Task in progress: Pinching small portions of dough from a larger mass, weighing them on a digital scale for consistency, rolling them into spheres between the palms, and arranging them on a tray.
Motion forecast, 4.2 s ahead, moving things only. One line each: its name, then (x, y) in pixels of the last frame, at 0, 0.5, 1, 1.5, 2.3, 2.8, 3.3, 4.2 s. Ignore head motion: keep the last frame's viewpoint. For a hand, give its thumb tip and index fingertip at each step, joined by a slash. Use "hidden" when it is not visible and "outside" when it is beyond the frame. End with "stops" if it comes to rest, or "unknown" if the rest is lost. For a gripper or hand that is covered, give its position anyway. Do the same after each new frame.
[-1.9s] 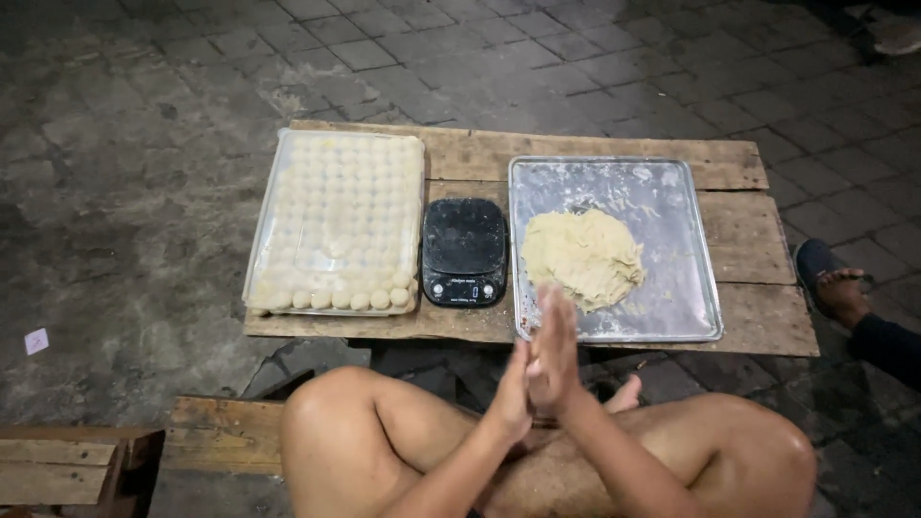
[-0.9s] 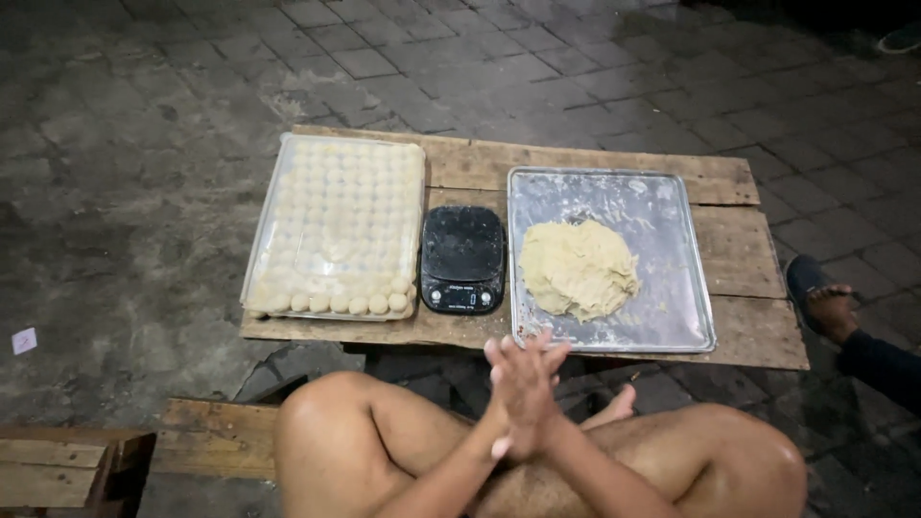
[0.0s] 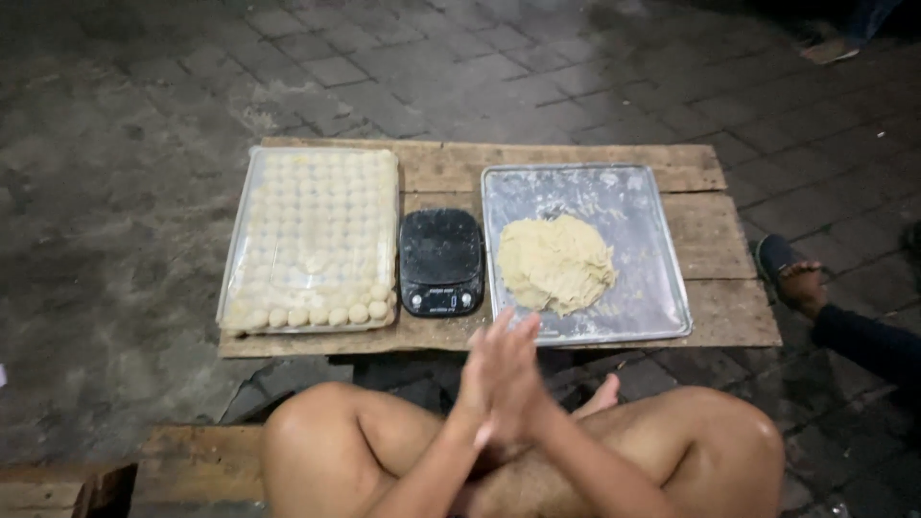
small dough ball: hidden hidden (490, 374) (399, 353) (231, 314) (238, 312) (245, 309) (245, 309)
left hand: (480, 332)/(514, 309) (525, 369)/(539, 348) (479, 357)/(491, 356) (260, 330)/(262, 315) (227, 343)/(203, 301) (264, 336)/(223, 307) (559, 355)/(547, 342) (558, 343)/(540, 342)
right hand: (507, 367)/(530, 301) (513, 374)/(527, 329) (507, 330)/(529, 301) (488, 325)/(493, 329) (486, 335)/(485, 323) (481, 346)/(489, 321) (616, 272)/(637, 250) (607, 285)/(613, 276)

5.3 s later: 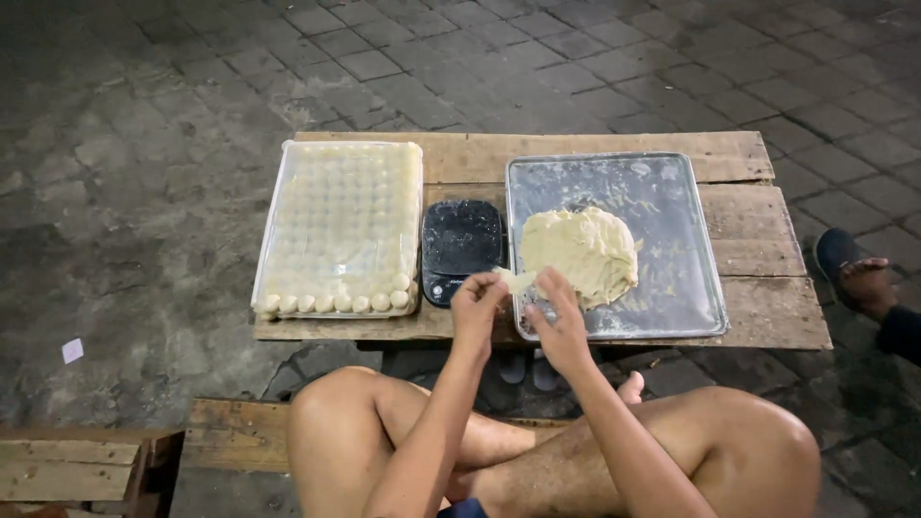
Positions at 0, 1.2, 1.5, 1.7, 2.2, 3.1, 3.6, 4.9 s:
small dough ball: (515, 281) (435, 237) stops
left hand: (506, 283)/(500, 278) (459, 311)/(455, 316) (487, 324)/(477, 330) (486, 330)/(476, 333) (502, 346)/(500, 333) (505, 347)/(502, 334) (504, 344)/(502, 332) (509, 354)/(509, 343)
right hand: (528, 307)/(538, 276) (613, 264)/(623, 260) (617, 265)/(625, 265) (629, 263)/(630, 268) (463, 255)/(466, 238) (430, 233)/(432, 222) (602, 274)/(621, 256) (427, 233)/(427, 225)

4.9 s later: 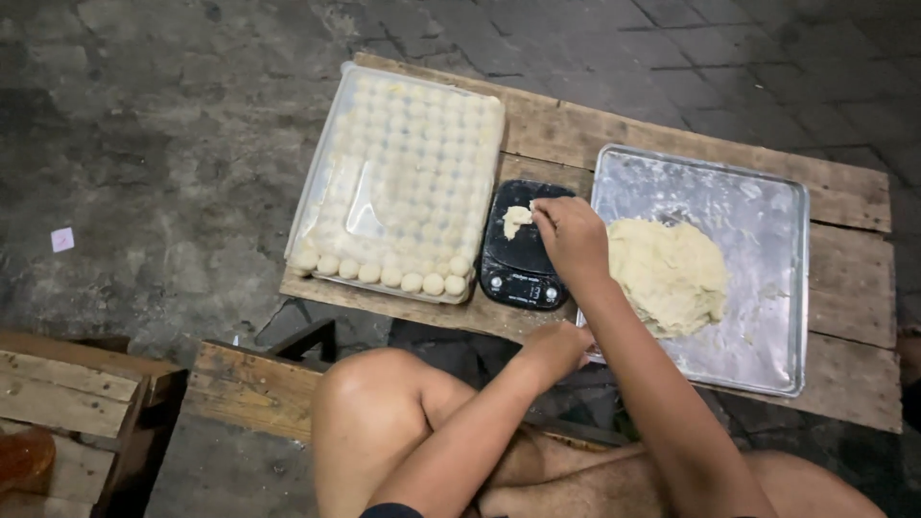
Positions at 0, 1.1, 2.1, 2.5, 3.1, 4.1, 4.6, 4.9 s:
small dough ball: (517, 220) (511, 226) (569, 350) (591, 404) (583, 420) (580, 412) stops
left hand: (581, 359)/(581, 347) (585, 359)/(575, 350) (562, 301)/(598, 325) (601, 360)/(616, 358) (556, 366)/(608, 360) (591, 445)/(603, 361) (563, 366)/(585, 346) (590, 410)/(608, 358)
right hand: (533, 215)/(535, 205) (505, 236)/(510, 202) (563, 367)/(586, 356) (592, 413)/(612, 367) (629, 452)/(650, 370) (570, 463)/(591, 384) (581, 451)/(613, 364) (598, 407)/(666, 368)

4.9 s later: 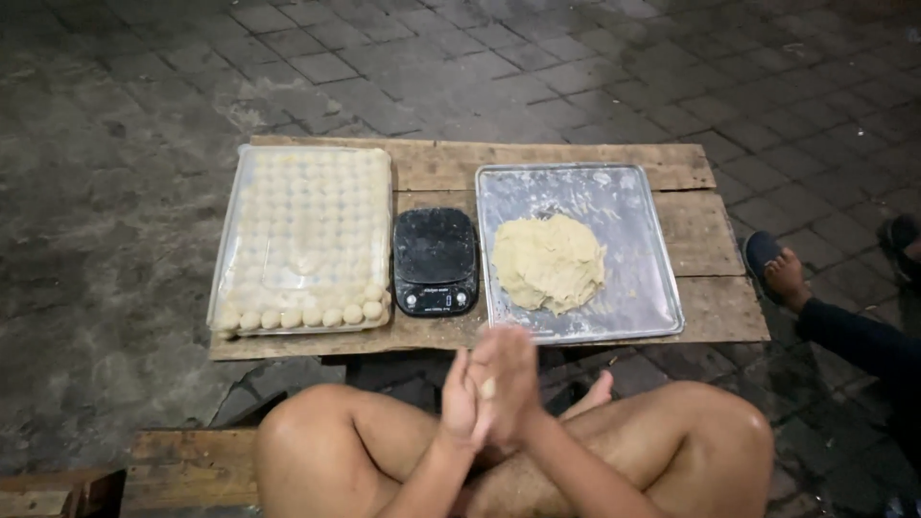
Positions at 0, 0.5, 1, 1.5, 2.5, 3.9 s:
small dough ball: (486, 387) (464, 377) (443, 367) (425, 358) (232, 313) (229, 302)
left hand: (493, 385)/(505, 339) (489, 379)/(517, 357) (466, 386)/(482, 366) (416, 347)/(422, 340) (225, 291)/(219, 295) (202, 296)/(207, 297)
right hand: (487, 374)/(523, 324) (480, 408)/(491, 336) (526, 349)/(493, 331) (487, 383)/(501, 325) (471, 371)/(478, 332) (468, 371)/(475, 336)

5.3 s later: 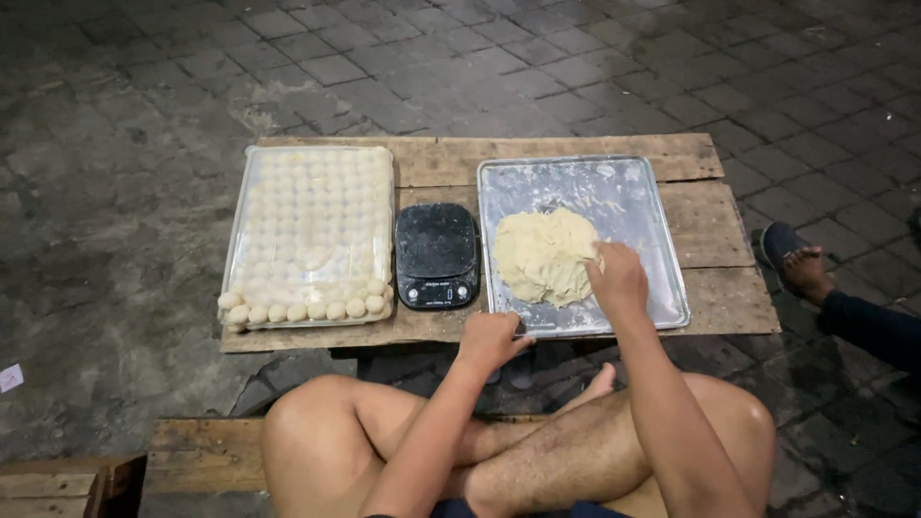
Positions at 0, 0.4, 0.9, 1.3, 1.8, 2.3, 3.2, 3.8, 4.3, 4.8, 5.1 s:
small lump of dough: hidden hidden (602, 258) (500, 299) (445, 250) (432, 247) stops
left hand: (529, 341)/(506, 332) (530, 342)/(509, 332) (528, 335)/(508, 324) (499, 296)/(495, 291) (444, 244)/(438, 231) (551, 326)/(533, 321) (554, 332)/(532, 322) (554, 333)/(528, 327) (547, 335)/(524, 330) stops
right hand: (587, 268)/(593, 246) (581, 274)/(585, 263) (589, 278)/(600, 254) (516, 298)/(541, 260) (560, 266)/(590, 241) (538, 262)/(570, 231) (507, 243)/(536, 209) (501, 208)/(527, 189) (476, 229)/(505, 199) (502, 256)/(519, 221) (508, 258)/(538, 220)

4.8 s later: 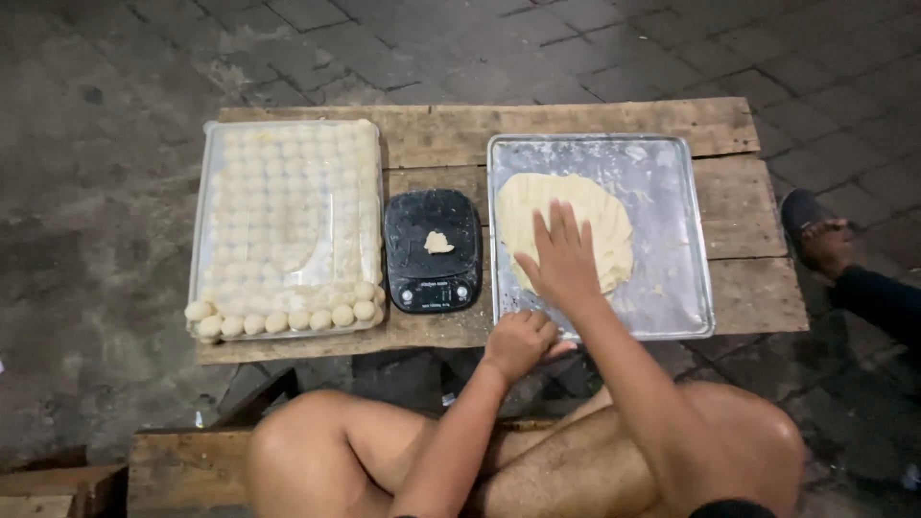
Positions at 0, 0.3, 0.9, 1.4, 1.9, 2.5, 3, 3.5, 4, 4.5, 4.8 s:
thin strip of dough: hidden hidden hidden hidden hidden hidden (623, 277) (666, 262) (536, 303) (528, 311) (525, 310)
left hand: (568, 341)/(545, 333) (567, 340)/(548, 337) (570, 338)/(546, 339) (569, 339)/(552, 342) (575, 351)/(551, 342) (575, 352)/(549, 343) (578, 354)/(550, 348) (583, 349)/(561, 332) (537, 318)/(536, 318) (535, 320)/(529, 304) (511, 312)/(505, 303)
right hand: (518, 253)/(538, 212) (524, 255)/(561, 210) (543, 266)/(561, 222) (549, 324)/(557, 289) (588, 303)/(585, 299) (594, 306)/(592, 292) (637, 277)/(646, 263) (673, 268)/(719, 247) (545, 306)/(558, 264) (534, 317)/(537, 287) (548, 318)/(553, 288)

